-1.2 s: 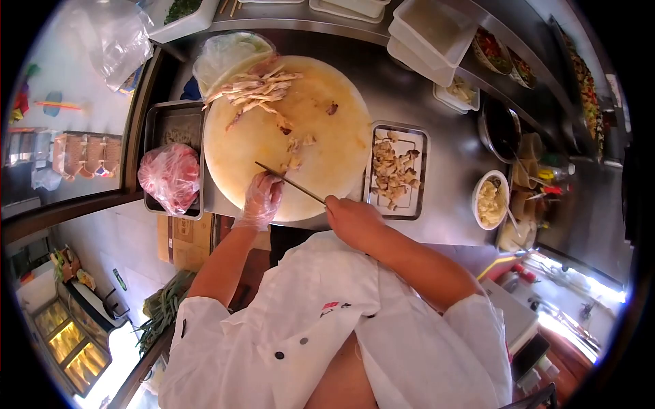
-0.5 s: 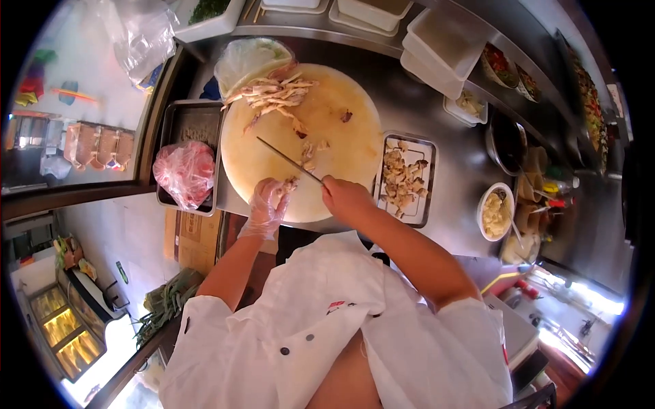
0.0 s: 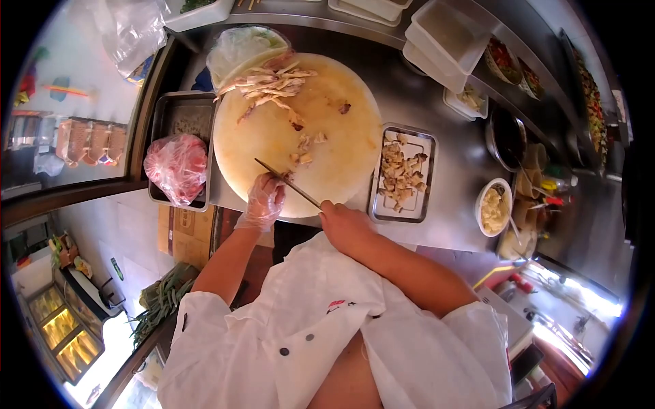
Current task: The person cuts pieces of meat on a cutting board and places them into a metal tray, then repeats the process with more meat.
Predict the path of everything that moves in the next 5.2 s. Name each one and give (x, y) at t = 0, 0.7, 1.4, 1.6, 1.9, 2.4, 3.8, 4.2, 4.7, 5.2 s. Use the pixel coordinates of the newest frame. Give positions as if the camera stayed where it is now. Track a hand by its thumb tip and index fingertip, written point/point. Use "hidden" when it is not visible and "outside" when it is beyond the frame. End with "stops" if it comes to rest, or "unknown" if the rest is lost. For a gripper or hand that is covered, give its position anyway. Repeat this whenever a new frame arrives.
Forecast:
cleaver: (289, 184) (257, 152) (276, 182) (257, 167) (268, 157) (384, 167) (438, 200) (376, 172) (366, 174) (321, 168)
bunch of chopped meat pieces: (306, 149) (306, 149) (306, 149) (306, 149) (306, 149) (303, 151) (406, 159) stops
chicken foot with dark end: (294, 119) (294, 119) (294, 119) (294, 119) (294, 119) (294, 119) hidden (296, 115) (302, 169) (301, 169)
left hand: (278, 187)/(283, 182) (282, 185)/(283, 180) (277, 192)/(278, 184) (277, 189)/(277, 184) (272, 185)/(270, 182) (300, 170)/(277, 149) (310, 118)/(319, 105) (279, 111)/(280, 102) (286, 191)/(282, 181) (292, 179)/(294, 172)
right hand: (322, 218)/(330, 214) (290, 182)/(295, 176) (308, 216)/(316, 211) (292, 198)/(297, 193) (299, 188)/(302, 183) (392, 194)/(391, 199) (431, 233)/(429, 238) (389, 207)/(391, 213) (380, 209)/(383, 215) (346, 204)/(353, 201)

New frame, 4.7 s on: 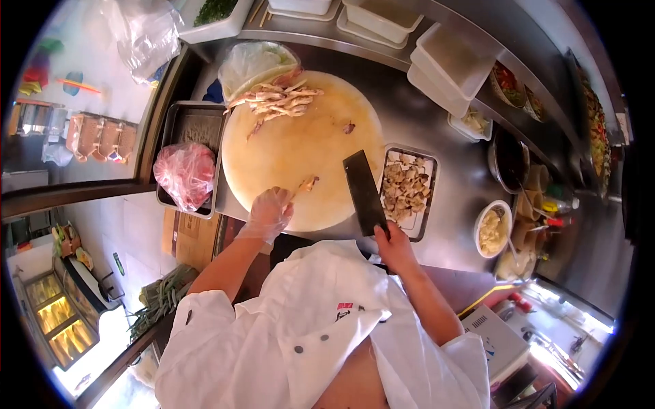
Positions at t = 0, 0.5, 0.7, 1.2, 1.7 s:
cleaver: (365, 194) (322, 187) (309, 187) (287, 169) (301, 187)
left hand: (288, 205)/(286, 196) (295, 195)/(297, 188) (298, 194)/(302, 187) (298, 192)/(304, 186) (294, 201)/(295, 194)
right hand: (377, 229)/(380, 234) (344, 222)/(351, 220) (337, 221)/(344, 219) (318, 201)/(322, 197) (332, 219)/(338, 216)

